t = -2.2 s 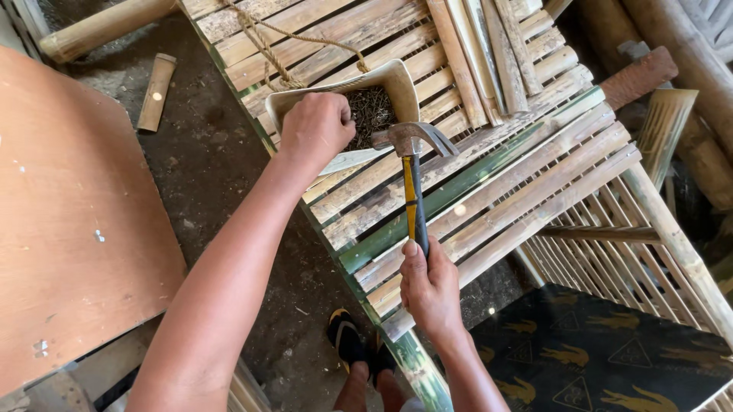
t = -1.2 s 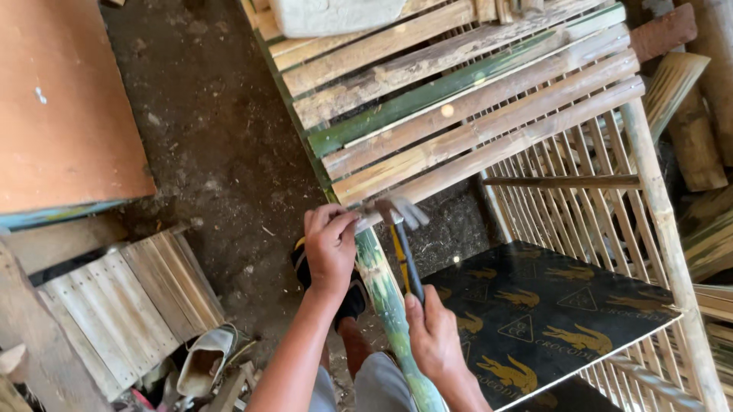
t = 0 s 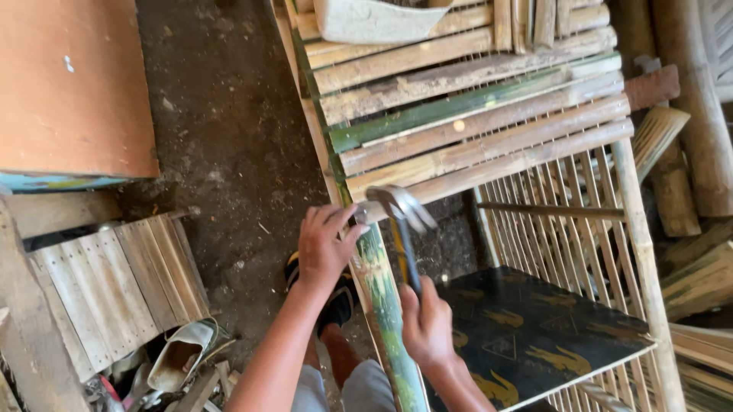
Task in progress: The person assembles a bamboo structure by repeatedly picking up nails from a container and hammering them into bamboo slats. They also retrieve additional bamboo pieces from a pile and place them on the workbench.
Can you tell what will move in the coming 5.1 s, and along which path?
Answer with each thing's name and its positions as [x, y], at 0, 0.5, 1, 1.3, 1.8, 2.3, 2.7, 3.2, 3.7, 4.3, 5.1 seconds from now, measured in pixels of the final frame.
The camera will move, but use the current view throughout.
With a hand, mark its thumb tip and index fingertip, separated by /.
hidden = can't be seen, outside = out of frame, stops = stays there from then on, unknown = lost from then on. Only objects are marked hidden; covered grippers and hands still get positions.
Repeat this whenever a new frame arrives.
claw hammer with yellow and black handle: [403, 246] [413, 246] [425, 175] [432, 189] [414, 255] [426, 249] [423, 249] [425, 238] [414, 255] [425, 163] [423, 234]
left hand: [362, 229]/[353, 207] [346, 181]/[342, 165] outside outside [378, 149]/[380, 147] [381, 211]/[383, 210] [384, 210]/[386, 209] [376, 216]/[369, 202] [344, 199]/[348, 183] [401, 12]/outside [370, 162]/[370, 152]
right hand: [407, 293]/[408, 297] [416, 286]/[417, 288] [420, 214]/[416, 228] [426, 229]/[418, 241] [422, 295]/[425, 299] [430, 289]/[431, 302] [426, 289]/[431, 295] [433, 283]/[433, 286] [430, 291]/[431, 290] [413, 207]/[405, 223] [430, 271]/[435, 280]

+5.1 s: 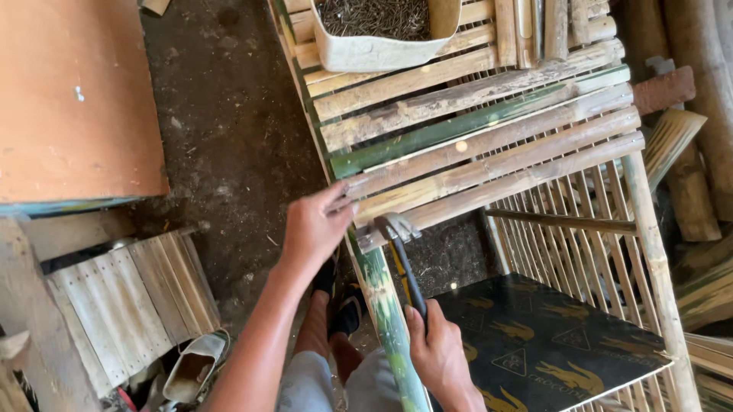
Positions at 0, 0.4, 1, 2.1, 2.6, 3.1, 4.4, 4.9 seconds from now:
claw hammer with yellow and black handle: [405, 271] [411, 270] [430, 271] [446, 152] [433, 142] [433, 142] [440, 135] [660, 187]
smooth orange-tan bamboo slat: [505, 32] [505, 32] [505, 32] [505, 32] [505, 32] outside [549, 207] [557, 206]
small metal nail: hidden hidden hidden hidden hidden [441, 12] [419, 179] hidden
left hand: [350, 199]/[350, 189] [365, 226]/[364, 225] [369, 230]/[370, 223] [396, 30]/[401, 27] [392, 45]/[386, 49] [434, 12]/[434, 3] [416, 181]/[412, 178] [542, 198]/[553, 194]
right hand: [413, 311]/[419, 319] [415, 307]/[426, 318] [430, 323]/[430, 324] [432, 195]/[447, 191] [496, 50]/[517, 39] [535, 139]/[530, 133] [400, 169]/[441, 157] [602, 205]/[604, 215]

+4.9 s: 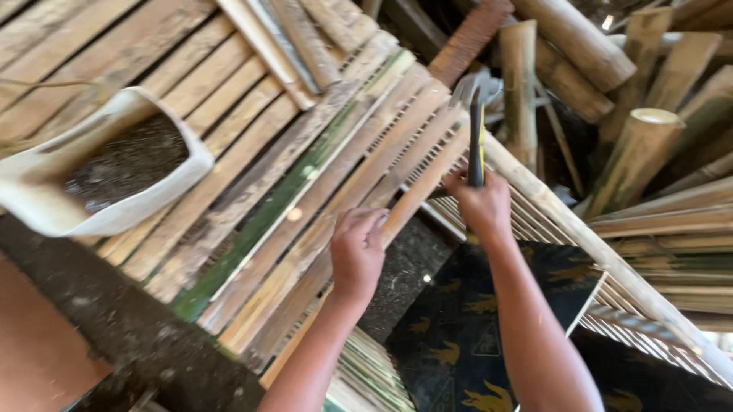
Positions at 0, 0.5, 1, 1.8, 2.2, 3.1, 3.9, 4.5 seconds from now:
claw hammer with yellow and black handle: [476, 143] [492, 99] [489, 103] [528, 170] [500, 157] [503, 161] [229, 220] [329, 325]
smooth orange-tan bamboo slat: [395, 217] [368, 246] [374, 241] [370, 239] [367, 242] [359, 252] [393, 229] [393, 229]
left hand: [378, 219]/[385, 210] [397, 226]/[401, 225] [450, 138]/[452, 133] [463, 133]/[464, 129] [449, 137]/[459, 110] [454, 131]/[461, 103] [167, 167]/[178, 167] [237, 287]/[242, 281]
right hand: [449, 179]/[457, 184] [466, 125]/[472, 122] [463, 130]/[468, 127] [510, 192]/[502, 203] [512, 193]/[509, 200] [499, 189]/[494, 205] [237, 274]/[239, 269] [341, 376]/[340, 380]

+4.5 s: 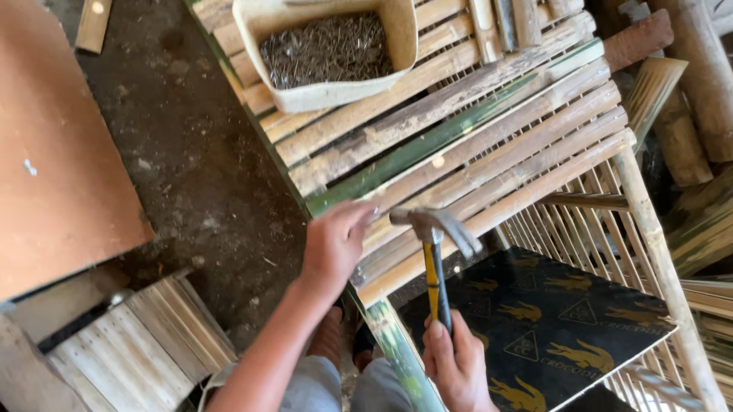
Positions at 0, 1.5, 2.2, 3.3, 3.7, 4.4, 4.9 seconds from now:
claw hammer with yellow and black handle: [434, 275] [436, 317] [420, 327] [450, 153] [450, 153] [450, 153] [470, 135]
white plastic nail container with rope handle: [326, 48] [326, 48] [326, 48] [357, 154] [339, 157] [334, 155] [340, 151]
mottled pale bamboo slat: [558, 8] [558, 8] [558, 8] [558, 8] outside [554, 48] [558, 66]
bundle of split bamboo slats: [505, 25] [505, 25] [505, 25] [505, 25] outside [525, 53] [505, 95]
left hand: [376, 207]/[382, 203] [375, 294]/[359, 278] [344, 286]/[336, 265] [388, 208]/[388, 186] [376, 202]/[375, 188] [369, 206]/[381, 189] [378, 149]/[375, 146]
right hand: [435, 323]/[425, 326] [450, 358]/[451, 367] [429, 360]/[436, 360] [457, 24]/outside [478, 21]/[516, 2] [483, 164]/[530, 147] [446, 187]/[453, 174]

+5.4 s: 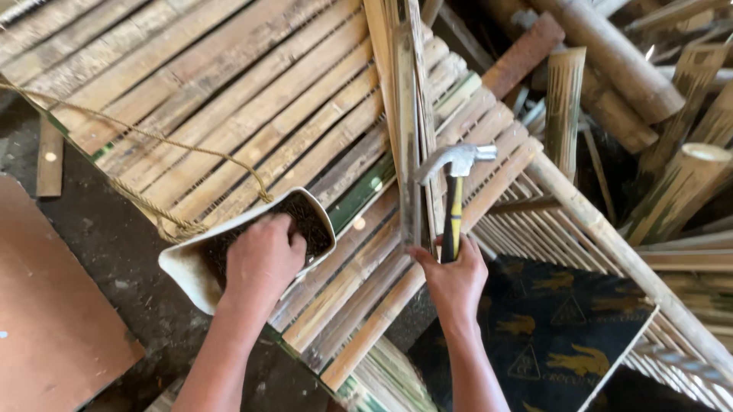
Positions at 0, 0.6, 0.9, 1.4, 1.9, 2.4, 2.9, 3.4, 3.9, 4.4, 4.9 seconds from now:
claw hammer with yellow and black handle: [454, 208] [482, 184] [476, 174] [651, 312] [654, 211] [565, 139] [563, 147] [557, 147] [609, 170] [601, 197] [615, 223]
mottled pale bamboo slat: [424, 109] [427, 111] [435, 124] [495, 191] [441, 276] [435, 263] [440, 265] [430, 279] [432, 275] [425, 280] [422, 284]
left hand: [293, 235]/[287, 234] [345, 252]/[338, 246] [390, 280]/[385, 281] [471, 285]/[483, 282] [402, 266]/[398, 263] [420, 274]/[423, 265] [411, 305]/[420, 294] [505, 231]/[515, 220] [533, 164]/[534, 159] [529, 169]/[531, 167] [519, 171]/[531, 151]
right hand: [410, 247]/[442, 245] [443, 213]/[467, 224] [450, 209]/[461, 213] [581, 314]/[599, 315] [599, 213]/[608, 197] [532, 155]/[542, 142] [532, 159]/[537, 147] [527, 165]/[532, 155] [584, 197]/[577, 186] [587, 235]/[583, 244] [579, 238]/[573, 242]

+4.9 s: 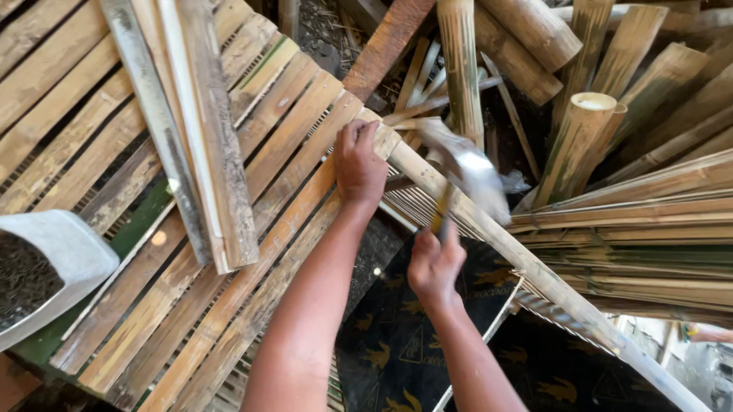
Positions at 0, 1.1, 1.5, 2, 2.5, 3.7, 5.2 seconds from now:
claw hammer with yellow and black handle: [447, 200] [196, 308] [178, 331] [255, 411] outside [282, 345] [258, 395]
mottled pale bamboo slat: [278, 284] [292, 259] [292, 259] [292, 259] [292, 259] [285, 262] [294, 247]
left hand: [369, 146]/[377, 122] [74, 261]/[64, 246] [7, 246]/[7, 257] outside/[149, 404] [192, 388]/[194, 386] [230, 321]/[229, 302] [241, 318]/[257, 295]
right hand: [422, 218]/[424, 221] [209, 364]/[218, 376] [194, 390]/[207, 403] outside outside [299, 385]/[323, 384] outside

